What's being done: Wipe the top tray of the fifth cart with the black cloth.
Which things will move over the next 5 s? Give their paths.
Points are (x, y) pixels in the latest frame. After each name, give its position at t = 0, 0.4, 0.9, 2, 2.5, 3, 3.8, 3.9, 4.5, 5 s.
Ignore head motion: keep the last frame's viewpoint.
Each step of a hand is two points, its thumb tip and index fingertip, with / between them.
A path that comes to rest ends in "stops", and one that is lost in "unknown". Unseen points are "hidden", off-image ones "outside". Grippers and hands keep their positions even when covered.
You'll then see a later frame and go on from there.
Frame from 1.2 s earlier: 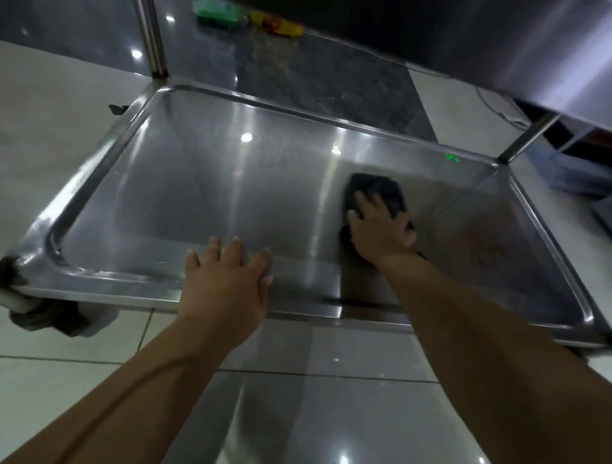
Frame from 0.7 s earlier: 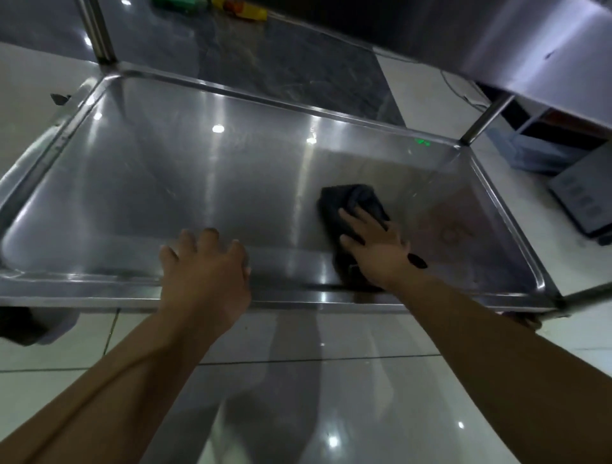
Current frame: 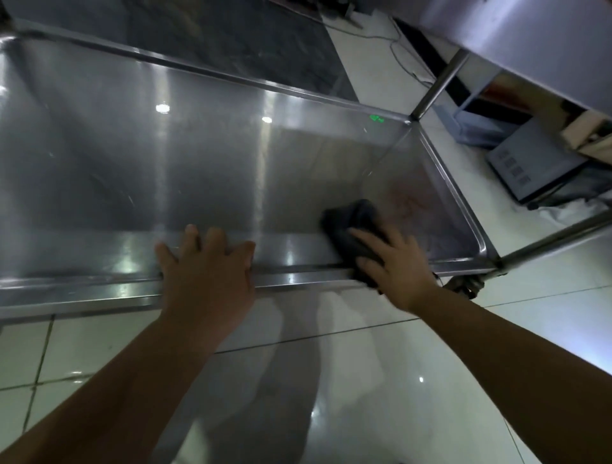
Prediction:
black cleaning cloth: (354, 232) (354, 233) (369, 190) (436, 219) (467, 226) (432, 187) (382, 257) (415, 252) (347, 265) (496, 370)
left hand: (242, 264)/(245, 249) (288, 253)/(282, 226) (330, 247)/(317, 228) (386, 256)/(372, 235) (387, 255)/(372, 238) (385, 254)/(372, 237) (333, 279)/(313, 261) (313, 281)/(295, 261) (283, 290)/(265, 272) (500, 395)/(416, 355)
right hand: (361, 253)/(356, 224) (354, 256)/(344, 225) (359, 207)/(357, 180) (438, 235)/(429, 218) (463, 238)/(461, 220) (422, 195)/(426, 177) (384, 288)/(377, 249) (412, 278)/(414, 244) (358, 296)/(346, 265) (547, 433)/(471, 350)

